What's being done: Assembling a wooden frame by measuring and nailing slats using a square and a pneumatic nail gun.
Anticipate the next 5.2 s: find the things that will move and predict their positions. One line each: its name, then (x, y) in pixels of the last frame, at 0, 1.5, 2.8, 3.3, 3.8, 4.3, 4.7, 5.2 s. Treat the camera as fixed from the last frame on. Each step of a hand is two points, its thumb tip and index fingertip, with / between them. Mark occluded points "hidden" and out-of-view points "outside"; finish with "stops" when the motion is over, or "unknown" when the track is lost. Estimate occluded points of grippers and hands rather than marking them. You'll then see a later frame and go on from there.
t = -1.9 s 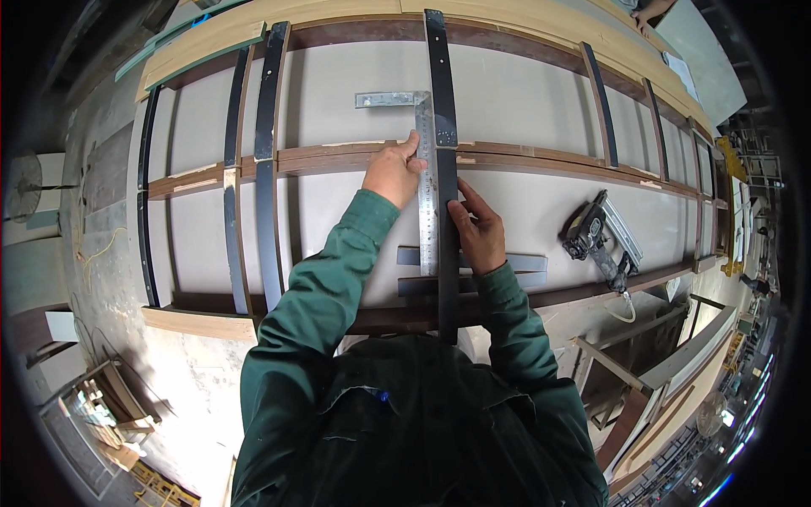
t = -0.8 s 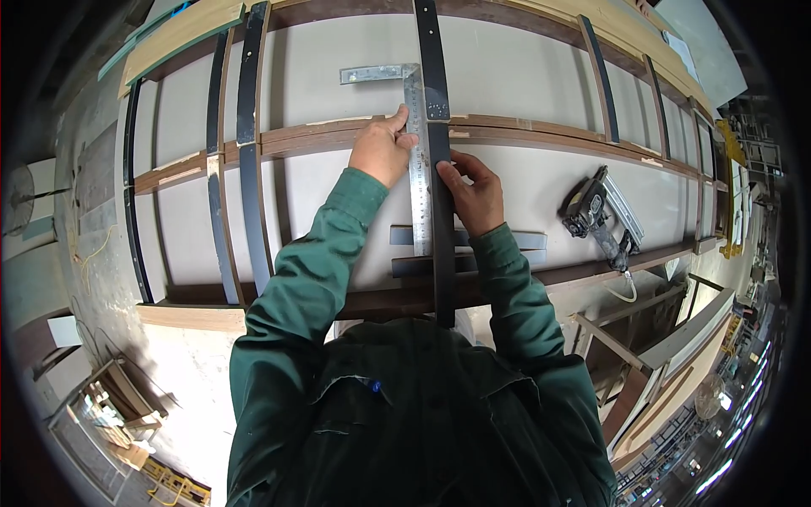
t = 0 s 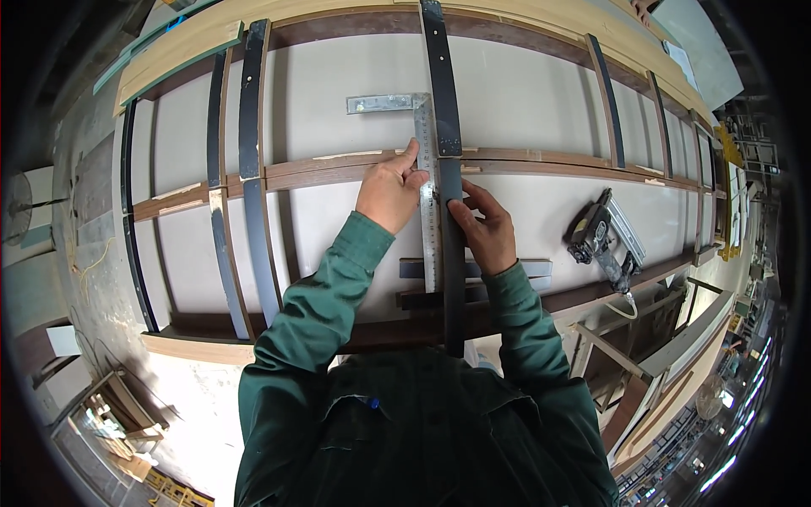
steel try square: (427, 174) (364, 182) stops
black pneumatic nail gun: (599, 238) (599, 238) (538, 180) (532, 174) (529, 176) (578, 211) (581, 235) (583, 236)
left hand: (422, 176)/(414, 148) (446, 185)/(448, 194) (463, 186)/(459, 186) (467, 189)/(463, 190) (464, 187)/(460, 189) (459, 185)/(454, 188) (423, 164)/(426, 158) (345, 107)/(332, 72)
right hand: (452, 205)/(457, 181) (449, 205)/(470, 177) (527, 204)/(540, 205) (523, 199)/(534, 199) (518, 200)/(528, 205) (564, 235)/(576, 228) (569, 238)/(578, 220) (481, 257)/(503, 238)

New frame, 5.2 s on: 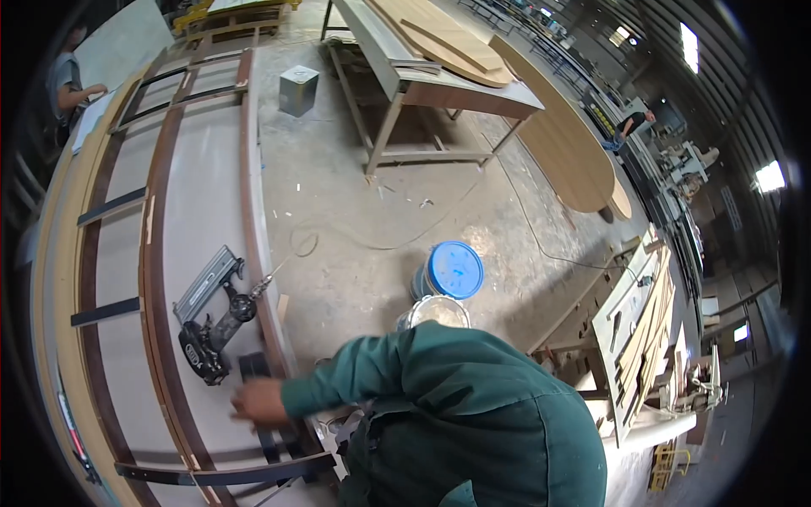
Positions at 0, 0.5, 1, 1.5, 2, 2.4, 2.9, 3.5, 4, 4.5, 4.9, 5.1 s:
steel try square: (272, 493) (258, 497) (244, 500) (238, 490) stops
left hand: outside outside (215, 504)/(203, 493) (210, 493)/(203, 488) (235, 493)/(200, 492) (232, 493)/(198, 491) (227, 492)/(195, 490) (225, 492)/(194, 490) (225, 494)/(194, 493) (229, 496)/(196, 494) (230, 485)/(198, 484) (228, 487)/(196, 487)
right hand: (261, 434)/(241, 416) (313, 458)/(298, 443) (302, 454)/(288, 444) (301, 450)/(287, 442) (300, 454)/(290, 443) (299, 453)/(288, 441) (293, 448)/(285, 439) (301, 444)/(292, 439) (325, 428)/(306, 438) (321, 424)/(304, 429) (311, 407)/(289, 412) (270, 377)/(250, 374)

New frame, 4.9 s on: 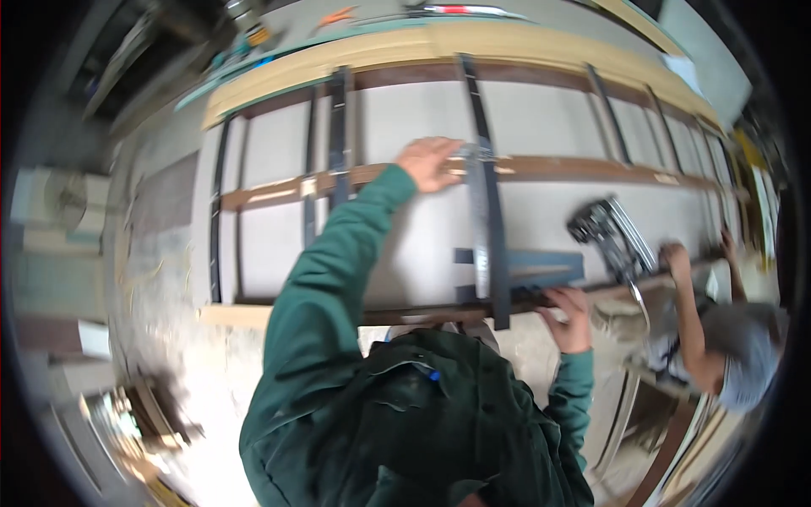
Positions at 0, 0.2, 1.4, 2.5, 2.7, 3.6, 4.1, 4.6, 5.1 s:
black pneumatic nail gun: (608, 234) (608, 234) (650, 268) (545, 359) (544, 358) (544, 357) (540, 355) (544, 362) (534, 360)
right hand: (542, 312)/(548, 292) (578, 283)/(584, 265) (635, 295)/(641, 281) (525, 387)/(528, 399) (525, 384)/(525, 397) (524, 383)/(527, 391) (523, 381)/(524, 392) (527, 390)/(531, 391) (515, 387)/(518, 388)

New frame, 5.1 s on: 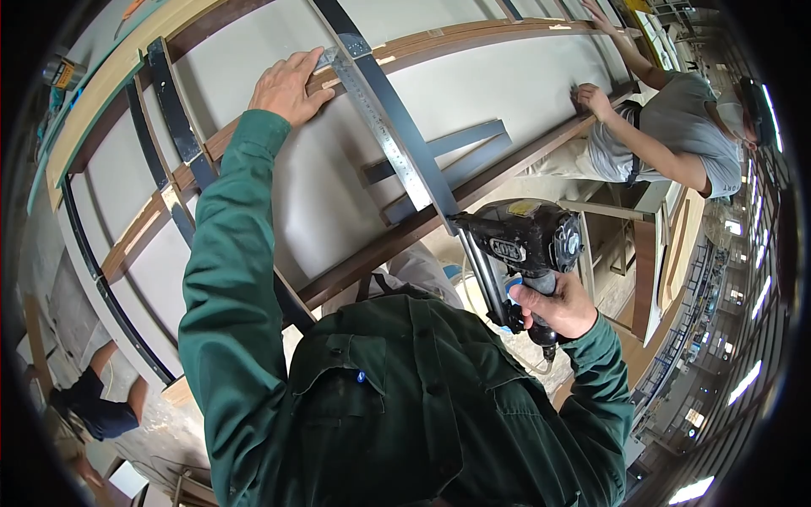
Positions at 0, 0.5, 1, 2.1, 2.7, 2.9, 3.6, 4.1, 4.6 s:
steel try square: (370, 113) (370, 114) (370, 113) (369, 112) (370, 111) (371, 110) (365, 109) (361, 108) (168, 122)
black pneumatic nail gun: (517, 255) (523, 259) (522, 250) (445, 43) (417, 29) (417, 30) (424, 34) (482, 77) (490, 117)
right hand: (513, 293)/(513, 289) (519, 293)/(522, 294) (518, 283)/(523, 296) (452, 77)/(465, 89) (434, 65)/(453, 74) (434, 68)/(452, 75) (437, 69)/(457, 77) (487, 112)/(496, 114) (507, 153)/(500, 110)

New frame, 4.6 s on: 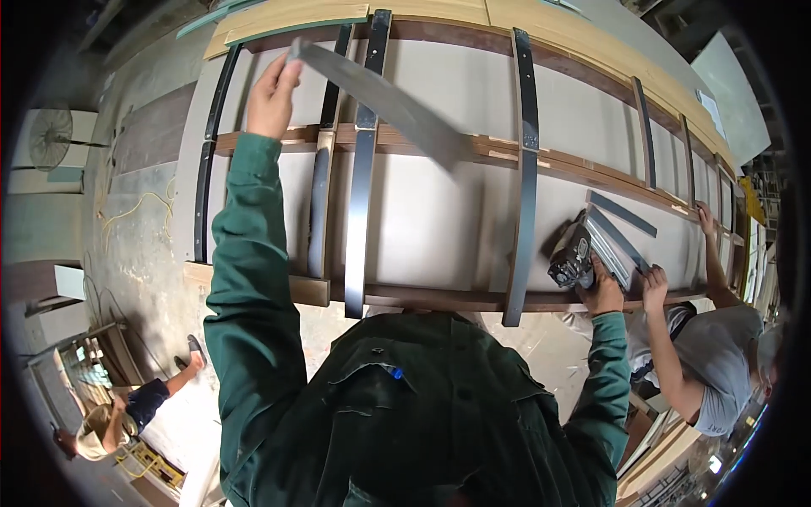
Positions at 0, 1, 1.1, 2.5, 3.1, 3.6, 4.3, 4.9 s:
steel try square: (361, 85) (421, 186) (406, 177) (380, 183) (379, 183) (377, 184) (377, 181) (404, 189)
black pneumatic nail gun: (584, 253) (554, 293) stops
left hand: (296, 64)/(297, 57) (458, 369)/(466, 355) (439, 377)/(446, 367) (342, 309)/(346, 298) (349, 305)/(349, 296) stops
right hand: (579, 289)/(594, 252) (471, 105)/(460, 100) (456, 100)/(447, 97) (429, 108)/(428, 107) (432, 108)/(430, 106) (431, 107)/(429, 105) (434, 106)/(431, 106) (560, 163)/(558, 144)

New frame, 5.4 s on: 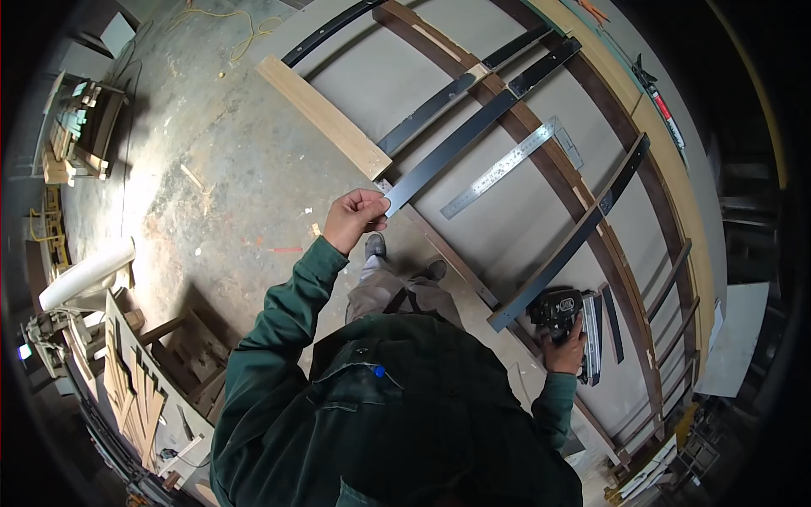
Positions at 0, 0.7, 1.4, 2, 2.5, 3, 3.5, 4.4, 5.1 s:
steel try square: (512, 161) (512, 161) (512, 161) (512, 161) (512, 161) (512, 161) (512, 161) (512, 161) (495, 111)
black pneumatic nail gun: (565, 322) (456, 239) (429, 227) (426, 211) (411, 213) (424, 220) (415, 223) (587, 389) (606, 401)
black wooden slat: (446, 151) (433, 151) (426, 149) (429, 150) (427, 152) (428, 151) (432, 151) (428, 137) (400, 108)
left hand: (385, 202)/(384, 202) (407, 206)/(403, 206) (409, 208)/(405, 208) (408, 209)/(404, 205) (409, 211)/(395, 198) (409, 212)/(391, 196) (412, 215)/(390, 195) (364, 185)/(368, 182) (447, 155)/(438, 122)
right hand: (552, 337)/(584, 312) (476, 283)/(482, 262) (446, 269)/(456, 259) (450, 251)/(460, 243) (435, 256)/(448, 249) (447, 260)/(458, 252) (435, 267)/(448, 260) (573, 402)/(590, 391) (589, 408)/(607, 398)

